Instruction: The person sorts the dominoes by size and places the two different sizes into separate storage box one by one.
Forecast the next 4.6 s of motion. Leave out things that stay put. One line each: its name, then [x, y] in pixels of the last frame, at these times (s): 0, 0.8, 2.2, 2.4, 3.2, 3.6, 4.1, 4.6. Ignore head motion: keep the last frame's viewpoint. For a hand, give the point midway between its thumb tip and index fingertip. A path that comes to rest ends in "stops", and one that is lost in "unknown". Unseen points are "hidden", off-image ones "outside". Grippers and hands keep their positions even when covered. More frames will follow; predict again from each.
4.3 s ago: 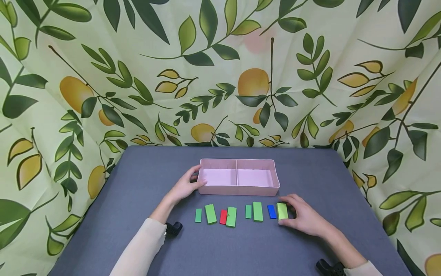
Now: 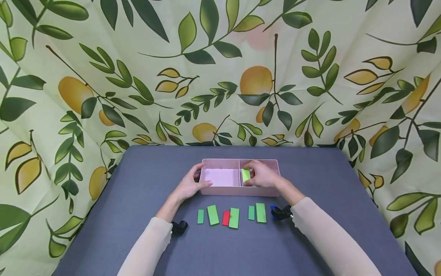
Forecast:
large green domino: [261, 212] [261, 212] [261, 212] [261, 212] [261, 214] [260, 213] [260, 214] [259, 204]
right hand: [245, 178] [246, 176] [258, 200] [259, 203] [258, 218] [258, 217] [257, 216] [256, 205]

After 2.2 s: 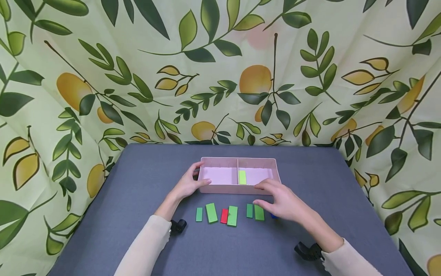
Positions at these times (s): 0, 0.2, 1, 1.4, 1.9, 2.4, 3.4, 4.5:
large green domino: [259, 212] [259, 212] [259, 212] [259, 211] [259, 211] [257, 202] [256, 177] [253, 172]
right hand: [257, 198] [257, 201] [256, 216] [256, 215] [255, 214] [254, 203] [254, 178] [251, 172]

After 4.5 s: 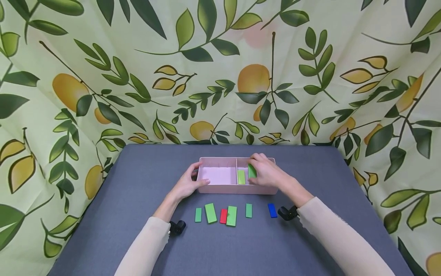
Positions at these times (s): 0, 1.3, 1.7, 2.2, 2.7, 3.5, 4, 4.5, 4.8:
right hand: [250, 172] [246, 178] [246, 173] [247, 174] [248, 181] [237, 203] [232, 217] [229, 220] [230, 220]

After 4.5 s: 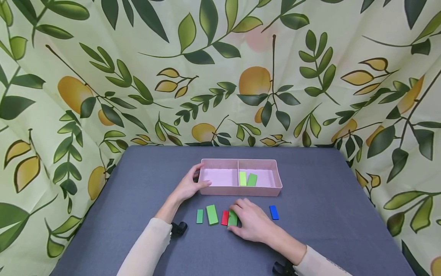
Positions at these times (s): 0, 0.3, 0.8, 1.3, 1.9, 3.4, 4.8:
large green domino with a small mark: [232, 218] [232, 218] [233, 218] [233, 218] [236, 215] [254, 179] [260, 176]
right hand: [230, 221] [231, 221] [232, 221] [231, 221] [233, 218] [252, 181] [259, 179]

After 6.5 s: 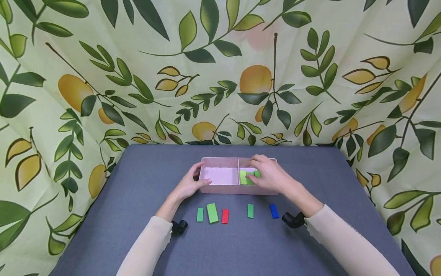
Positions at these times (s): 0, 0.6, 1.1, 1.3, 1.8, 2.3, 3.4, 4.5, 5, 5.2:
large green domino: [212, 213] [212, 213] [212, 213] [212, 213] [212, 213] [213, 215] [214, 218] [239, 204] [251, 183] [256, 176]
right hand: [248, 174] [239, 185] [227, 198] [223, 203] [215, 214] [211, 218] [212, 220] [236, 206] [250, 185] [255, 178]

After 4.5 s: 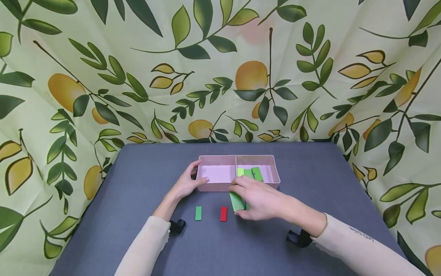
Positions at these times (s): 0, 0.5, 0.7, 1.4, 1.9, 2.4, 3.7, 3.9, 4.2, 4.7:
large green domino: [237, 202] [249, 181] [254, 174] [264, 166] [267, 169] [267, 171] [267, 175] stops
right hand: [234, 204] [247, 183] [252, 176] [262, 167] [266, 170] [266, 172] [267, 169] [269, 167] [271, 167] [278, 171]

